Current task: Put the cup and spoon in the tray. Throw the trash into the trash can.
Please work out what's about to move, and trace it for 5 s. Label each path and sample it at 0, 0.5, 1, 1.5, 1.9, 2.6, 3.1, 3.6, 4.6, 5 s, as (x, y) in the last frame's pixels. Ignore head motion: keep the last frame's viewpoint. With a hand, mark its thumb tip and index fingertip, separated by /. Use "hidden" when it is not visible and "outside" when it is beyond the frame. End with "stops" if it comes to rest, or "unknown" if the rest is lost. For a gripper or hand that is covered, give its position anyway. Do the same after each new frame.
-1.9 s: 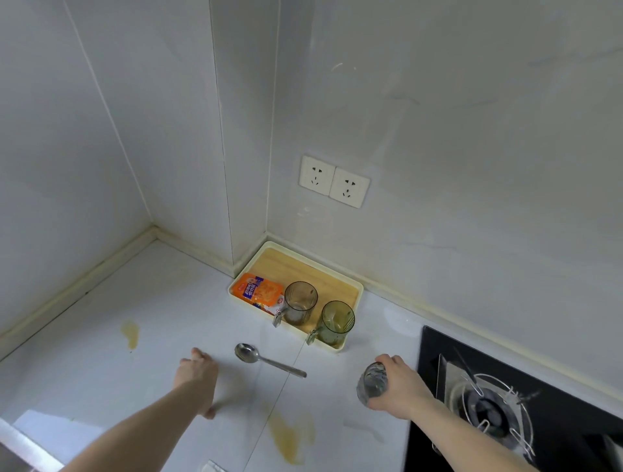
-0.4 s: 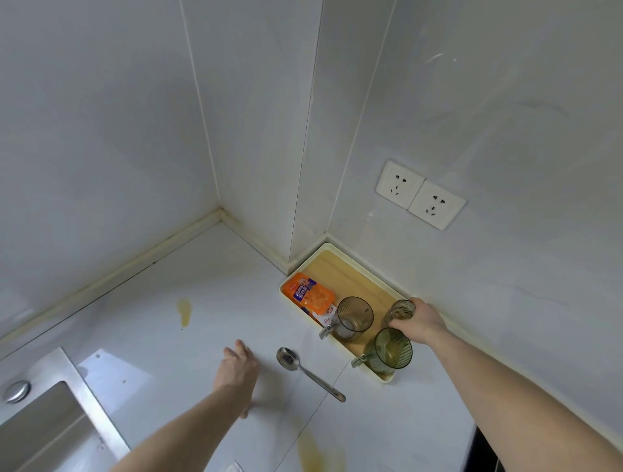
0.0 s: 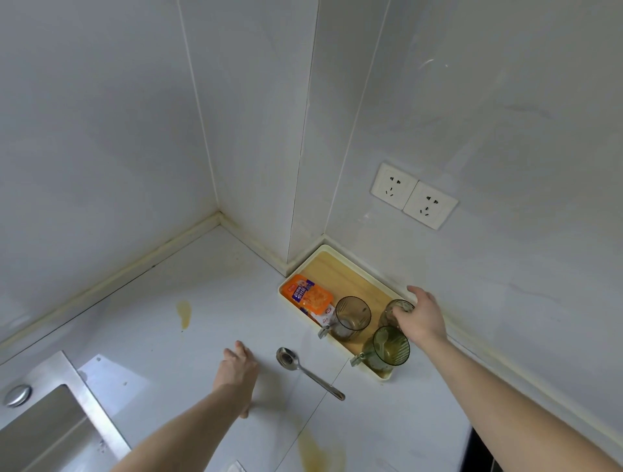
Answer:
metal spoon: (309, 373) (302, 366) (299, 377) (374, 263) (390, 258) (345, 282) (331, 282) (331, 282) hidden hidden
left hand: (249, 409)/(238, 341) (250, 410)/(238, 343) (245, 413)/(232, 345) (250, 411)/(233, 352) (251, 409)/(236, 346) (246, 408)/(243, 339) (244, 408)/(235, 339) (242, 398)/(235, 355) outside outside
right hand: (394, 307)/(406, 288) (307, 383)/(306, 367) (318, 388)/(317, 385) (369, 277)/(369, 278) (388, 265)/(384, 265) (355, 288)/(353, 285) (352, 295)/(339, 281) (359, 430)/(356, 397) outside outside

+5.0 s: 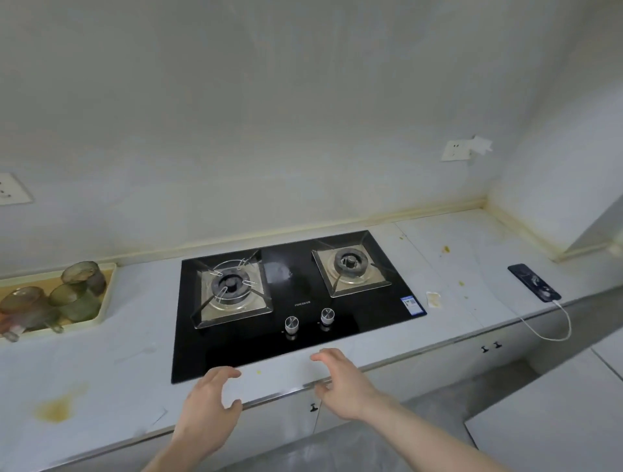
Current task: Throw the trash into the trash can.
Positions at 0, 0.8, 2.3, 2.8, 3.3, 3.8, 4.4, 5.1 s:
small white plastic wrapper: (434, 300) (434, 300) (427, 284) (308, 410) outside outside outside hidden
left hand: (237, 401)/(241, 373) (188, 464)/(189, 424) (356, 394)/(337, 375) outside outside outside unknown
right hand: (319, 383)/(311, 358) (288, 415)/(279, 383) (436, 305)/(427, 292) (340, 429)/(314, 421) outside outside outside unknown

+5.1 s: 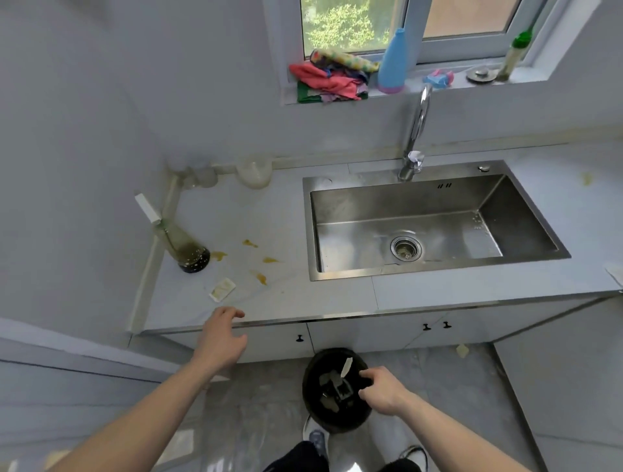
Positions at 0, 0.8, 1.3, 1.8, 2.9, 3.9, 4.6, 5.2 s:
small white plastic wrapper: (222, 290) (219, 288) (318, 353) hidden hidden hidden hidden hidden
small white plastic wrapper: (616, 275) (616, 275) (616, 275) (616, 275) (616, 275) (577, 277) (564, 278) (591, 289)
left hand: (243, 337)/(242, 317) (217, 315)/(213, 301) (298, 373)/(309, 352) (329, 389)/(336, 368) (508, 333)/(531, 327) outside outside outside
right hand: (368, 394)/(364, 376) (375, 395)/(371, 375) (398, 414)/(395, 392) (442, 428)/(437, 405) outside/(622, 382) outside outside outside

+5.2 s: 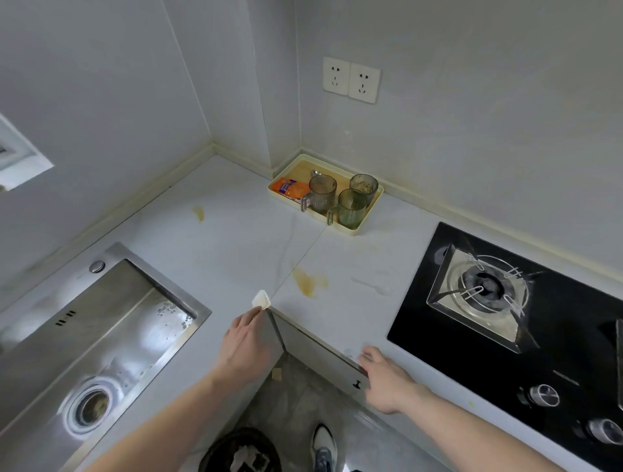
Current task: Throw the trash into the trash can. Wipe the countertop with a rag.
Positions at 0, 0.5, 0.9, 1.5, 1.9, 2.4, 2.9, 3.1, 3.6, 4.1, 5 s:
small white plastic wrapper: (261, 300) (221, 426) (216, 448) hidden hidden hidden hidden hidden hidden hidden hidden
left hand: (264, 346)/(265, 311) (212, 471)/(224, 437) outside/(212, 461) outside outside outside outside outside outside outside outside
right hand: (371, 387)/(362, 361) (354, 388)/(341, 347) (350, 405)/(347, 365) outside outside outside outside outside outside outside outside

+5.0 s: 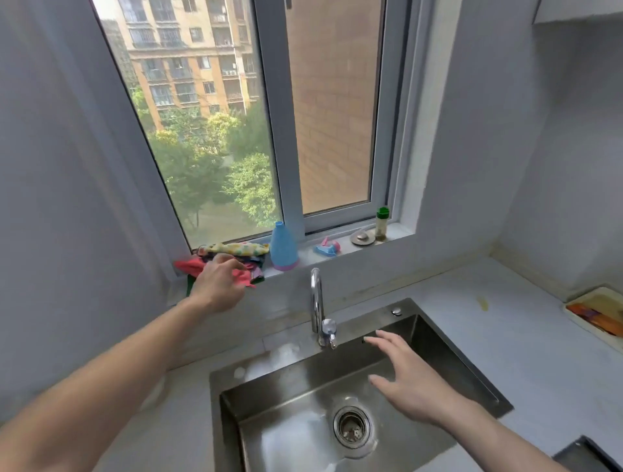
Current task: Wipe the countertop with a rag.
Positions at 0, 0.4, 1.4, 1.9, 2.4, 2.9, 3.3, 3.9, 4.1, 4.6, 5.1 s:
yellow polka-dot rag: (237, 249) (226, 249) (311, 263) outside outside outside outside hidden hidden outside outside
left hand: (241, 286)/(243, 271) (206, 266)/(202, 255) (297, 226)/(311, 225) outside outside outside unknown
right hand: (371, 374)/(364, 335) (317, 338)/(314, 305) (373, 377)/(370, 339) outside outside unknown

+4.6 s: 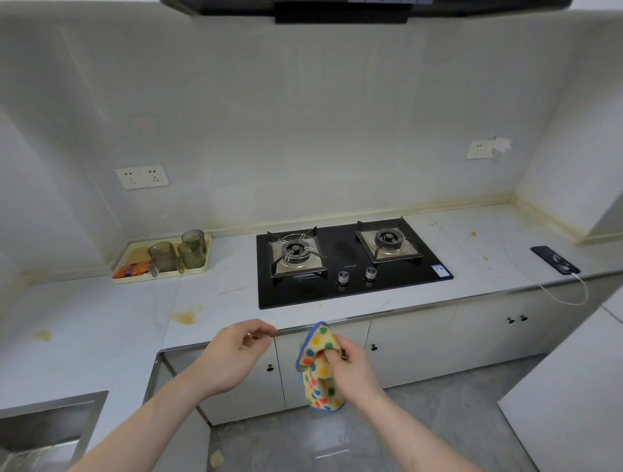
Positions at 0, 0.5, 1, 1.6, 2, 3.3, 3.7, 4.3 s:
yellow polka-dot rag: (320, 368) (296, 366) (269, 291) (249, 303) (208, 345) outside outside outside
left hand: (269, 334)/(277, 334) (172, 407)/(181, 398) (157, 370)/(160, 363) (179, 451)/(179, 446) outside outside outside outside
right hand: (329, 351)/(316, 350) (305, 343)/(295, 342) (269, 276)/(266, 277) (239, 316)/(233, 297) (218, 358)/(202, 360) outside outside outside

